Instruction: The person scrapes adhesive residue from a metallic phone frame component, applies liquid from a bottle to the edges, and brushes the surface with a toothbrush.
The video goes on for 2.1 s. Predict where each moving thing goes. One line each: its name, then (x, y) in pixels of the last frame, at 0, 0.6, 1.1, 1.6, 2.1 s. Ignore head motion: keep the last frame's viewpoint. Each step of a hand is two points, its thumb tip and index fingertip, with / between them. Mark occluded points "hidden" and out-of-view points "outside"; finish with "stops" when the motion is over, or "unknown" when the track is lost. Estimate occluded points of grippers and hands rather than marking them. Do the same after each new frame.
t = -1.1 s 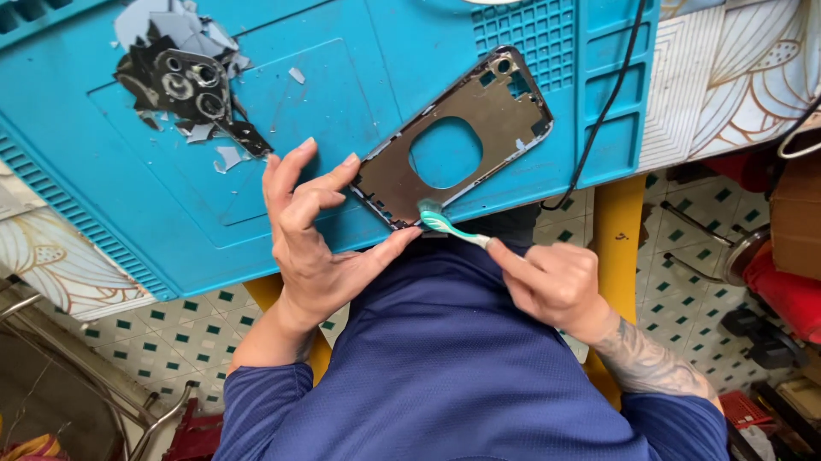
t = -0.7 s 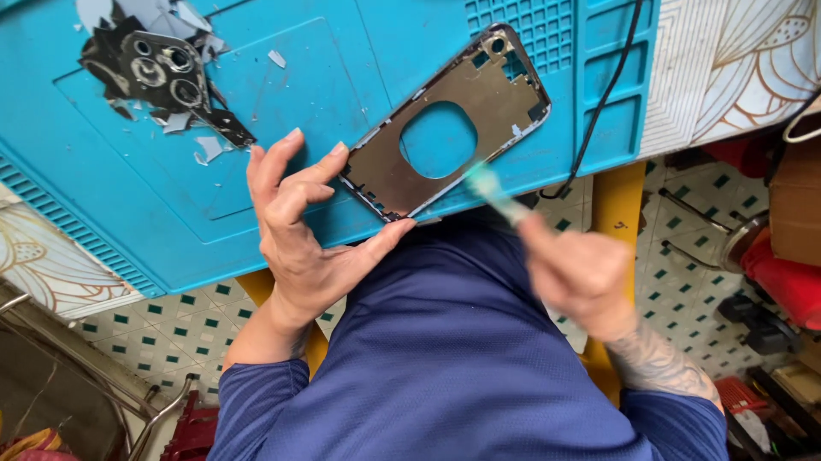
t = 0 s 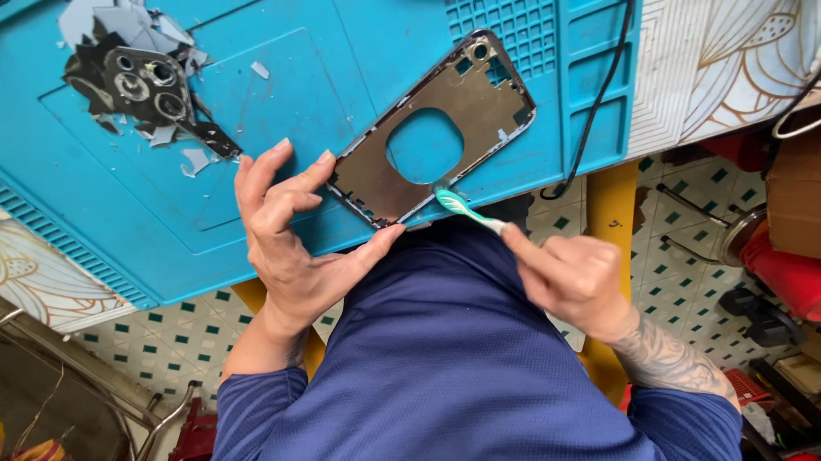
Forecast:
green and white toothbrush: (490, 223) (539, 164) (529, 118) outside outside
metallic phone frame: (431, 133) (426, 131) (418, 142) (407, 145) (290, 176)
left hand: (400, 225)/(313, 211) (396, 223)/(309, 210) (394, 227)/(306, 203) (385, 221)/(309, 193) (379, 256)/(240, 307)
right hand: (549, 235)/(524, 216) (577, 196)/(553, 172) (556, 175)/(531, 136) outside outside

